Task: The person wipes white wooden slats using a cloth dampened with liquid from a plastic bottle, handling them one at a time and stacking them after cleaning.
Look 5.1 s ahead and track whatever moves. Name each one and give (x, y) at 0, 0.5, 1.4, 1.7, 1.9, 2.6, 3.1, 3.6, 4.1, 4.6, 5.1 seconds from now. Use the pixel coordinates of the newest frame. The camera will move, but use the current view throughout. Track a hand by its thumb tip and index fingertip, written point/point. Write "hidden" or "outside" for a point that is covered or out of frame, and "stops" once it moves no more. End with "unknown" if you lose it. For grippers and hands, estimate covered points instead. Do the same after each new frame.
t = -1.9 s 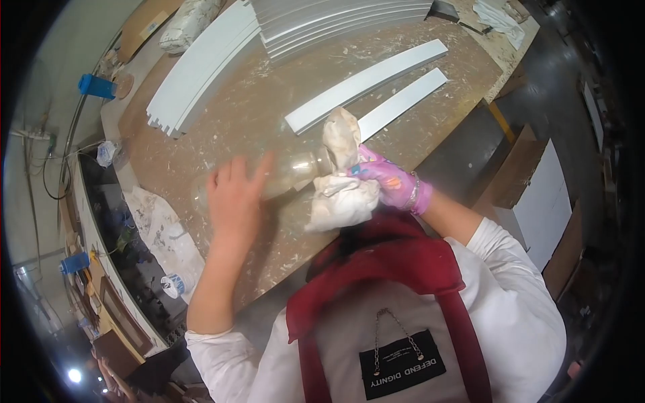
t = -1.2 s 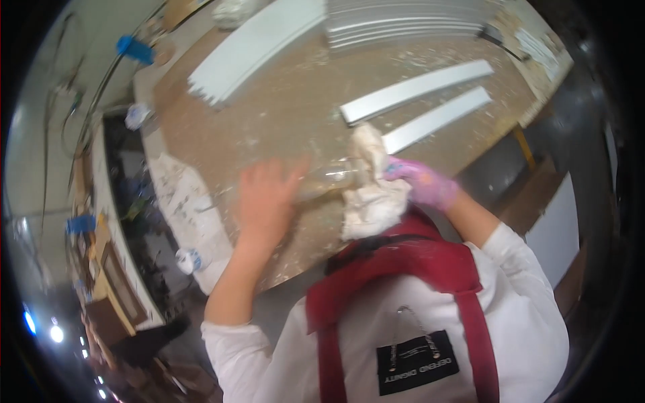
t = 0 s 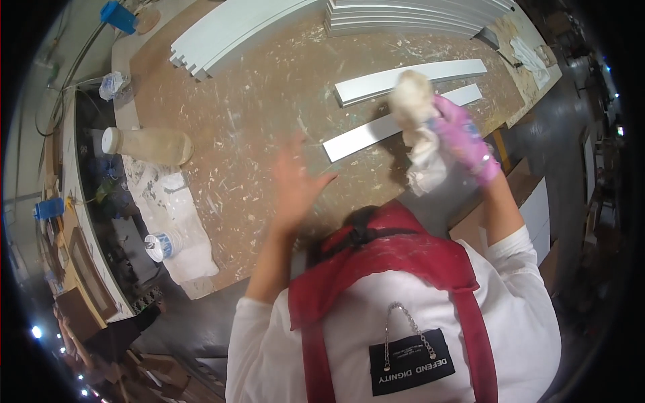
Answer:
stained white cloth: (418, 129) (361, 137) (422, 135) (385, 147) (460, 126) (484, 124) (500, 124) (386, 159) (412, 145) (494, 108) (483, 95)
left hand: (327, 173)/(298, 133) (335, 159)/(304, 119) (326, 177)/(305, 137) (317, 180)/(296, 144) (319, 181)/(300, 143) (343, 170)/(345, 138) (341, 171)/(337, 133) (330, 178)/(322, 154) (323, 179)/(317, 156) stops
right hand: (426, 118)/(418, 101) (338, 145)/(349, 142) (420, 113)/(425, 119) (378, 144)/(377, 135) (466, 96)/(466, 103) (489, 100)/(491, 91) (504, 105)/(507, 101) (345, 163)/(336, 155) (387, 143)/(383, 135) (496, 110)/(496, 103) (490, 99)/(486, 92)

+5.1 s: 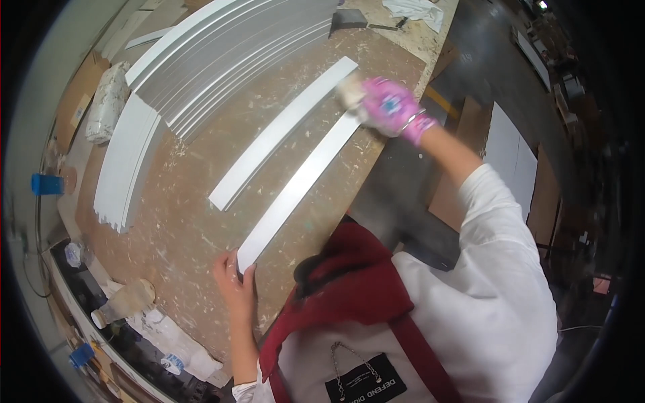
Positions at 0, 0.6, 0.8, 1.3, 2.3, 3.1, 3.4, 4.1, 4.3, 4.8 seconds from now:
stained white cloth: (361, 99) (376, 95) (344, 111) (356, 126) (347, 148) (243, 258) (283, 232) (346, 165) (275, 277) (346, 156)
white wooden slat: (297, 186) (297, 186) (297, 186) (297, 186) (298, 193) (298, 187) (292, 208) (293, 231) (294, 213) (293, 214)
left hand: (251, 269)/(235, 254) (277, 233)/(262, 205) (281, 232)/(269, 209) (280, 233)/(269, 212) (251, 268)/(236, 251) (251, 262)/(228, 246) (248, 276)/(237, 269) (256, 292)/(257, 292) (243, 299)/(241, 295) (248, 296)/(244, 289)
right hand: (370, 98)/(364, 92) (380, 98)/(378, 83) (347, 120)/(333, 110) (333, 127)/(343, 130) (337, 148)/(334, 142) (263, 269)/(237, 247) (293, 235)/(267, 215) (357, 171)/(336, 146) (275, 289)/(252, 281) (347, 147)/(343, 136)

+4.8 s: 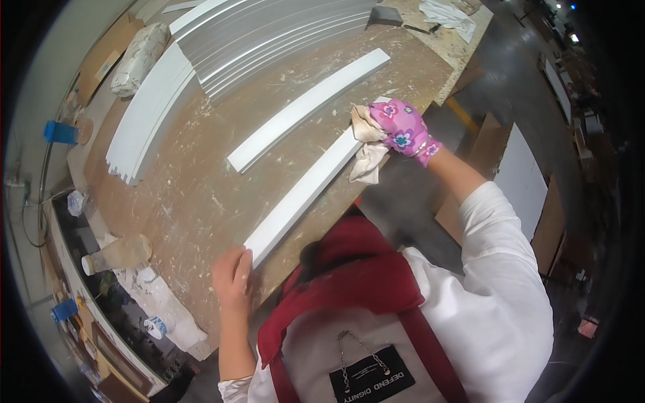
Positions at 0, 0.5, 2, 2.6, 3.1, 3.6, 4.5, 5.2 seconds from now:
stained white cloth: (369, 141) (348, 158) (338, 173) (270, 227) (391, 115) (386, 119) (311, 143) (354, 116)
white wooden slat: (309, 186) (300, 190) (270, 214) (306, 189) (285, 188) (278, 185) (249, 206) (168, 205)
left hand: (249, 264)/(247, 253) (298, 224)/(269, 197) (271, 223)/(265, 205) (229, 250)/(223, 246) (216, 249)/(216, 241) (208, 253)/(210, 242) (234, 249)/(224, 220) (177, 245)/(150, 223)
right hand: (371, 132)/(368, 121) (365, 141)/(350, 123) (332, 178)/(313, 154) (236, 252)/(240, 250) (391, 109)/(386, 85) (379, 107)/(372, 103) (310, 135)/(300, 118) (362, 141)/(354, 107)

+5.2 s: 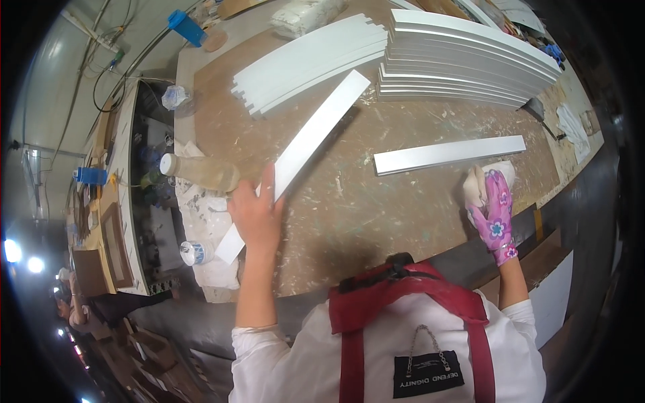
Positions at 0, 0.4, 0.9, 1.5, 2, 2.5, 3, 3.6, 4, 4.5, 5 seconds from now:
clear plastic bottle with white cap: (202, 171) (202, 171) (202, 171) (202, 171) (202, 171) (202, 171) (202, 171) (203, 168) (287, 187) (273, 196) (283, 201)
stained white cloth: (484, 183) (480, 184) (410, 222) (369, 238) (392, 209) (382, 239) (377, 235) (385, 221) (363, 203) (362, 210) (352, 212)
white wooden slat: (293, 159) (295, 161) (309, 192) stops
left hand: (278, 199)/(269, 166) (295, 194)/(274, 171) (350, 219)/(336, 193) (351, 251)/(350, 229) (212, 171)/(182, 172) (359, 216)/(372, 208) (348, 205)/(375, 202) (214, 176)/(188, 173) (267, 194)/(270, 167) (253, 195)/(277, 178) (275, 213)/(273, 183)
right hand: (478, 206)/(489, 176) (476, 197)/(485, 176) (426, 213)/(414, 201) (375, 244)/(366, 221) (412, 196)/(415, 171) (395, 235)/(391, 188) (391, 236)/(398, 194) (394, 216)/(380, 210) (367, 205)/(361, 186) (378, 196)/(360, 185) (370, 171)/(337, 180)

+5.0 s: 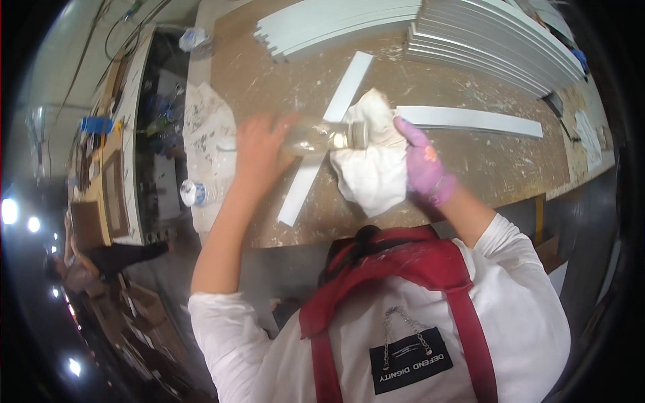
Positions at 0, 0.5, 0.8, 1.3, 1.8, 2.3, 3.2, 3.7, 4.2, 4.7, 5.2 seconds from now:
clear plastic bottle with white cap: (302, 136) (229, 62) (228, 74) stops
stained white cloth: (373, 156) (448, 149) (436, 146) (333, 138) (359, 99) (361, 81) (366, 66) (374, 67) (345, 125) (312, 202) (391, 203)
left hand: (290, 150)/(294, 117) (254, 66)/(220, 69) (273, 120)/(234, 103) (303, 222)/(287, 205) (301, 219)/(286, 205) (300, 220)/(287, 205) (299, 219)/(286, 205) (298, 234)/(284, 216) (299, 238)/(273, 219) (296, 229)/(263, 215) (312, 210)/(288, 180)
right hand: (396, 117)/(361, 121) (481, 132)/(457, 123) (452, 146)/(455, 119) (332, 154)/(330, 149) (356, 114)/(354, 99) (350, 95)/(354, 88) (358, 63)/(360, 56) (365, 74)/(366, 71) (323, 145)/(325, 142) (287, 222)/(287, 219) (379, 194)/(387, 194)

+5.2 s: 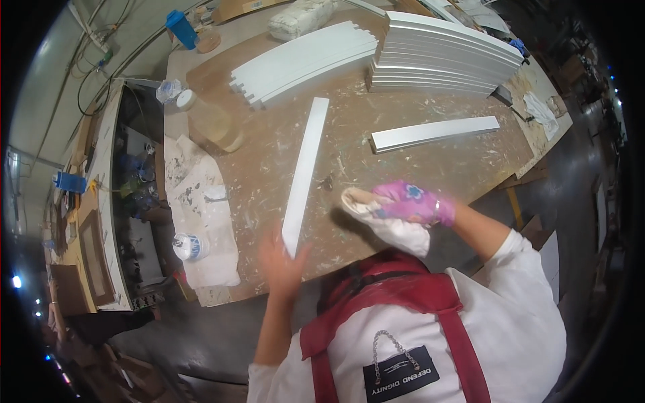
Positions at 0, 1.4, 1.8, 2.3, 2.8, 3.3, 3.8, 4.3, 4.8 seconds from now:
stained white cloth: (385, 219) (484, 167) (439, 130) (491, 122) (473, 128) (466, 138) (496, 132) (527, 151) (474, 164)
white wooden slat: (304, 173) (316, 79) stops
white wooden slat: (438, 129) (437, 135) (438, 136) (450, 140) (445, 142) (443, 141) (452, 138) (458, 147) (449, 180)
left hand: (309, 247)/(280, 222) (384, 168)/(374, 138) (386, 172)/(364, 134) (387, 182)/(373, 144) (386, 184)/(379, 163) (386, 182)/(382, 163) (384, 184)/(378, 161) (402, 167)/(407, 179) (395, 199)/(411, 209)
right hand: (373, 213)/(378, 213) (488, 153)/(484, 143) (432, 127)/(426, 129) (481, 119)/(478, 112) (467, 131)/(469, 124) (460, 131)/(461, 130) (494, 118)/(495, 117) (537, 136)/(535, 134) (456, 168)/(453, 165)

